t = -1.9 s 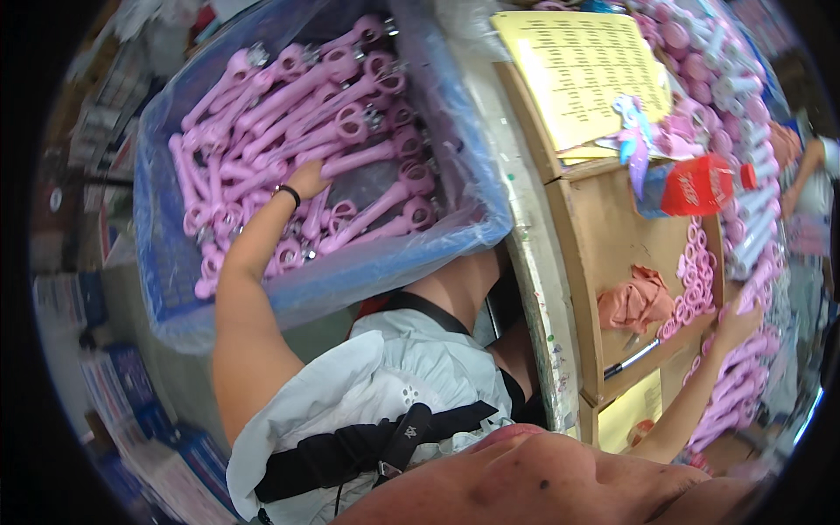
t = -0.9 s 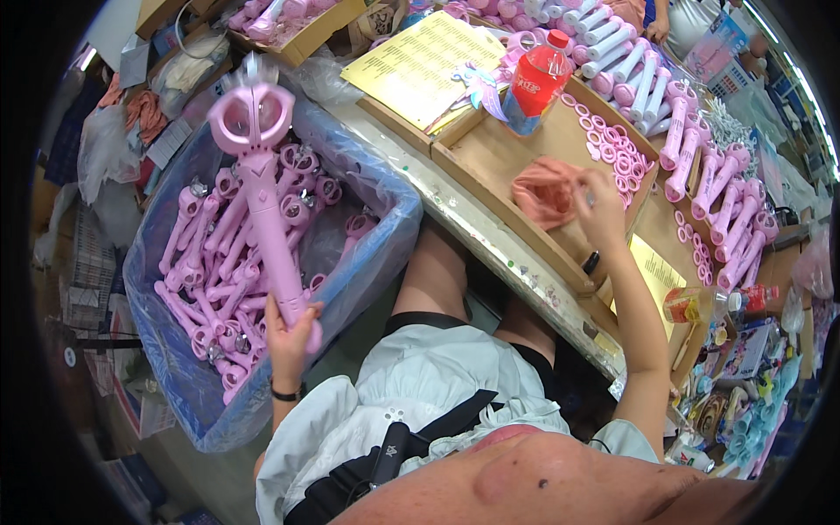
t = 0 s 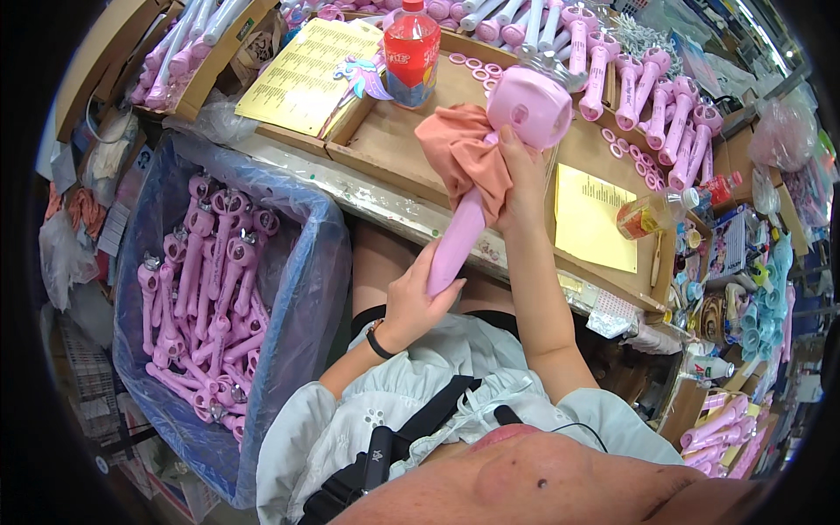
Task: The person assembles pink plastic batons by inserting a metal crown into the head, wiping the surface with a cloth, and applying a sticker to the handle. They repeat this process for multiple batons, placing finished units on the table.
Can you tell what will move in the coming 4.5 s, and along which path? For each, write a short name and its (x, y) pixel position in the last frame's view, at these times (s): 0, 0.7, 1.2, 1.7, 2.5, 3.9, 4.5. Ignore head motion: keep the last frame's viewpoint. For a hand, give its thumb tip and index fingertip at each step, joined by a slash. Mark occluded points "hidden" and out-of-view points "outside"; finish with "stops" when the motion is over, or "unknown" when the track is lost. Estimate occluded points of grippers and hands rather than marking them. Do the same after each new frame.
pink toy wand with silver crown: (483, 190) (496, 209) (485, 178) (355, 231) (414, 252) (426, 275) (415, 294)
salmon-orange cloth: (462, 155) (485, 185) (428, 253) (452, 291) (482, 186) (469, 197) (475, 207)
left hand: (459, 281)/(437, 236) (466, 294)/(453, 249) (425, 293)/(402, 250) (280, 224)/(333, 180) (397, 211)/(436, 194) (428, 210)/(461, 219) (454, 264)/(445, 198)
right hand: (498, 130)/(499, 115) (521, 156)/(502, 154) (425, 248)/(435, 224) (440, 306)/(443, 273) (423, 203)/(497, 152) (439, 239)/(424, 215) (439, 254)/(431, 247)

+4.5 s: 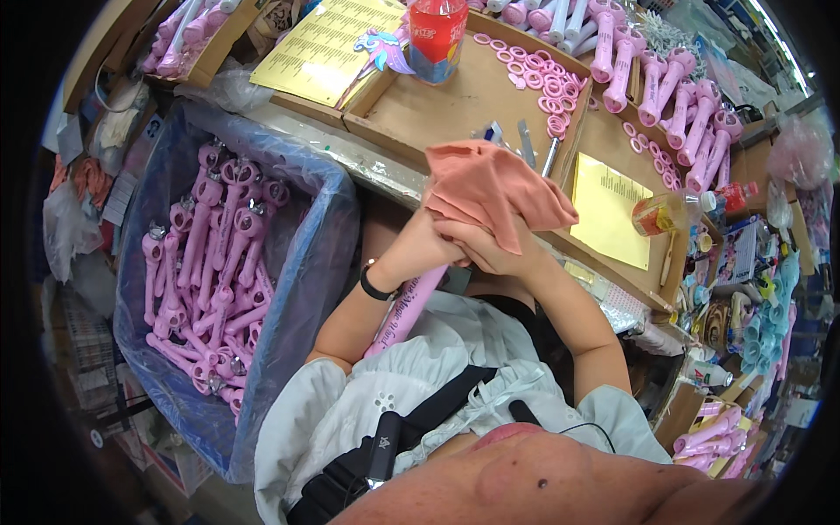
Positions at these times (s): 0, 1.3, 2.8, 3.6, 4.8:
pink toy wand with silver crown: (427, 273) (468, 247) (465, 246) (371, 205) (352, 203)
salmon-orange cloth: (496, 188) (479, 145) (506, 176) (571, 146) (495, 148)
left hand: (469, 245)/(463, 177) (482, 271)/(469, 191) (493, 259)/(447, 185) (303, 157)/(371, 131) (263, 171)/(321, 134)
right hand: (455, 233)/(447, 226) (559, 183)/(502, 159) (509, 187)/(522, 146) (617, 143)/(607, 132) (477, 277)/(432, 279)

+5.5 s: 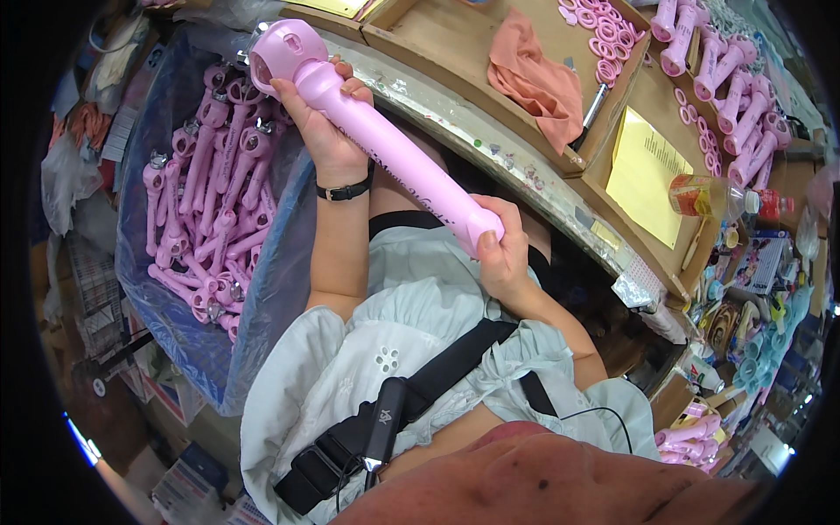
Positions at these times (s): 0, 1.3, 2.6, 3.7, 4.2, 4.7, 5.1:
pink toy wand with silver crown: (370, 131) (453, 109) (456, 113) (453, 112) (453, 113) stops
small metal scraper blade: (584, 218) (584, 218) (563, 228) (564, 222) (556, 233) (563, 232) (560, 242)
left hand: (269, 85)/(333, 62) (513, 169)/(502, 126) (504, 163)/(502, 129) (501, 164)/(500, 132) (503, 167)/(496, 128) (501, 166)/(496, 128) (494, 166)/(495, 126)
right hand: (478, 231)/(474, 198) (573, 246)/(599, 228) (564, 233)/(572, 235) (564, 230)/(572, 233) (568, 240)/(574, 242) (570, 244)/(577, 244) (569, 253)/(578, 254)

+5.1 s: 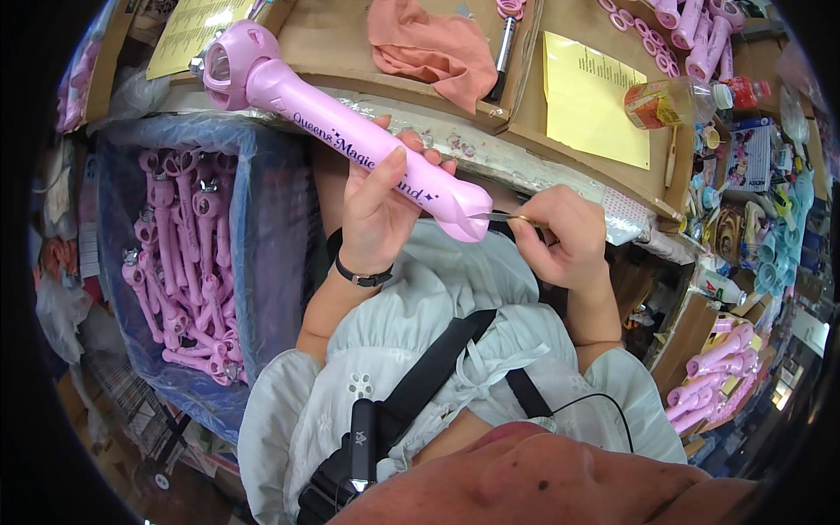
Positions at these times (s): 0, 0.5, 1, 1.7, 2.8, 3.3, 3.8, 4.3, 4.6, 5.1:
pink toy wand with silver crown: (339, 127) (337, 131) (335, 135) (333, 138) (338, 138) (338, 137) (340, 137) (343, 137) (339, 136) (320, 126)
small metal scraper blade: (496, 217) (510, 207) (506, 191) (509, 195) (502, 229) (505, 226) (508, 221) (611, 210) (642, 258) (627, 284)
left hand: (397, 159)/(386, 115) (383, 163)/(386, 119) (381, 169)/(378, 119) (378, 172)/(372, 119) (381, 171)/(375, 119) (383, 171)/(377, 122) (384, 169)/(379, 121) (378, 166)/(388, 131) (364, 160)/(367, 133) (364, 146)/(360, 123)
right hand: (517, 220)/(526, 220) (525, 207)/(532, 206) (530, 204)/(541, 203) (532, 203)/(544, 202) (528, 232)/(539, 229) (534, 231)/(540, 227) (526, 225)/(540, 222) (610, 225)/(608, 224) (652, 256)/(642, 255) (627, 287)/(629, 283)

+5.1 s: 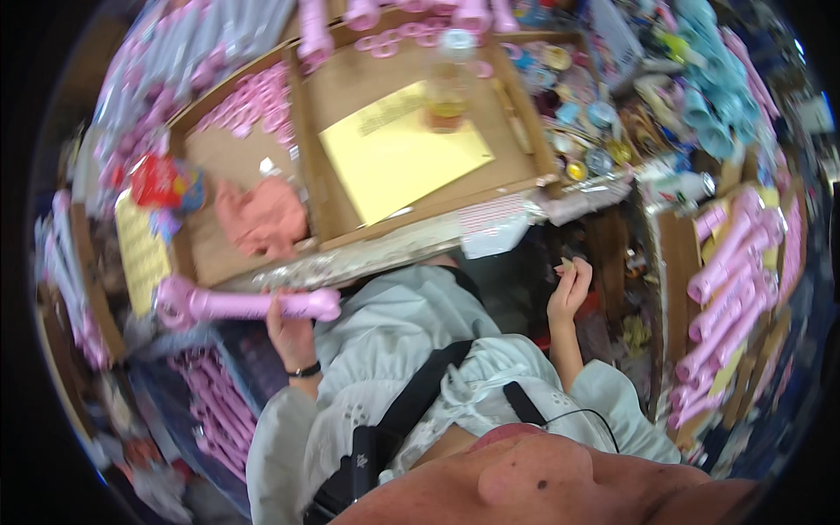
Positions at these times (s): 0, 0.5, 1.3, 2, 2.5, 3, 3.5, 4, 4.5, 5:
pink toy wand with silver crown: (243, 306) (217, 308) (272, 232) (276, 268) (283, 283) (285, 281) (290, 264) (293, 265) (244, 287) (279, 340)
small metal scraper blade: (564, 264) (353, 248) (338, 261) (338, 261) (338, 261) (338, 261) (338, 261) (338, 261) (338, 261) (382, 269)
left hand: (275, 303)/(267, 286) (292, 311)/(270, 295) (289, 265)/(275, 233) (235, 299)/(253, 249) (223, 307)/(235, 249) (223, 266)/(196, 238) (217, 259)/(193, 241) (229, 249)/(199, 239) (180, 257)/(221, 225) (223, 260)/(265, 247)
right hand: (569, 265)/(569, 260) (370, 254)/(363, 244) (347, 326)/(337, 291) (348, 326)/(351, 300) (360, 338)/(355, 311) (381, 347)/(366, 335) (352, 312)/(354, 275) (358, 317)/(361, 280) (370, 260)/(368, 235) (405, 250)/(393, 250)

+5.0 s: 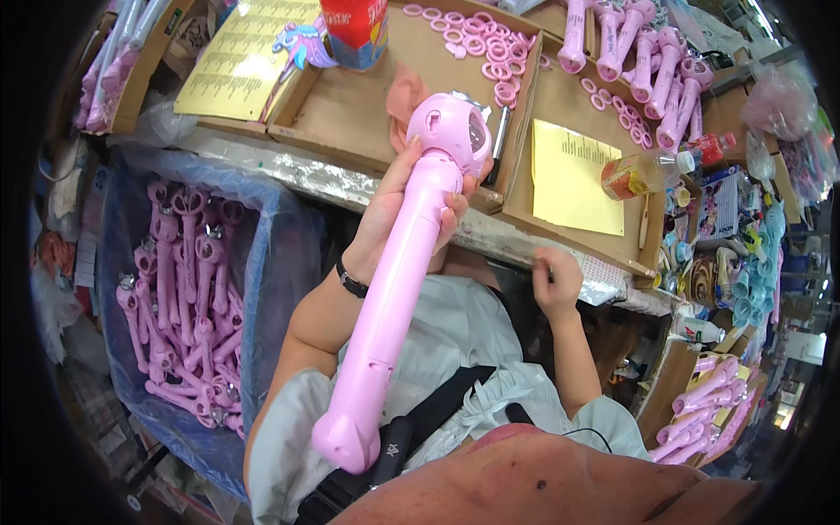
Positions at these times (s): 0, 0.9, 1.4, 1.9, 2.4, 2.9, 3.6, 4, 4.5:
pink toy wand with silver crown: (404, 262) (424, 285) (429, 285) (431, 285) (432, 285) (433, 285) (431, 287) (430, 285) (387, 274)
small metal scraper blade: (542, 262) (489, 156) (484, 174) (474, 170) (480, 154) (483, 154) (484, 161) (486, 156) (527, 95)
left hand: (412, 137)/(477, 167) (420, 161)/(480, 177) stops
right hand: (540, 258)/(540, 253) (501, 176)/(513, 173) (504, 177)/(513, 174) (498, 180)/(507, 180) (507, 170)/(518, 167) (503, 172)/(514, 171) (508, 174)/(519, 174) (505, 172)/(518, 172) (530, 113)/(521, 107)

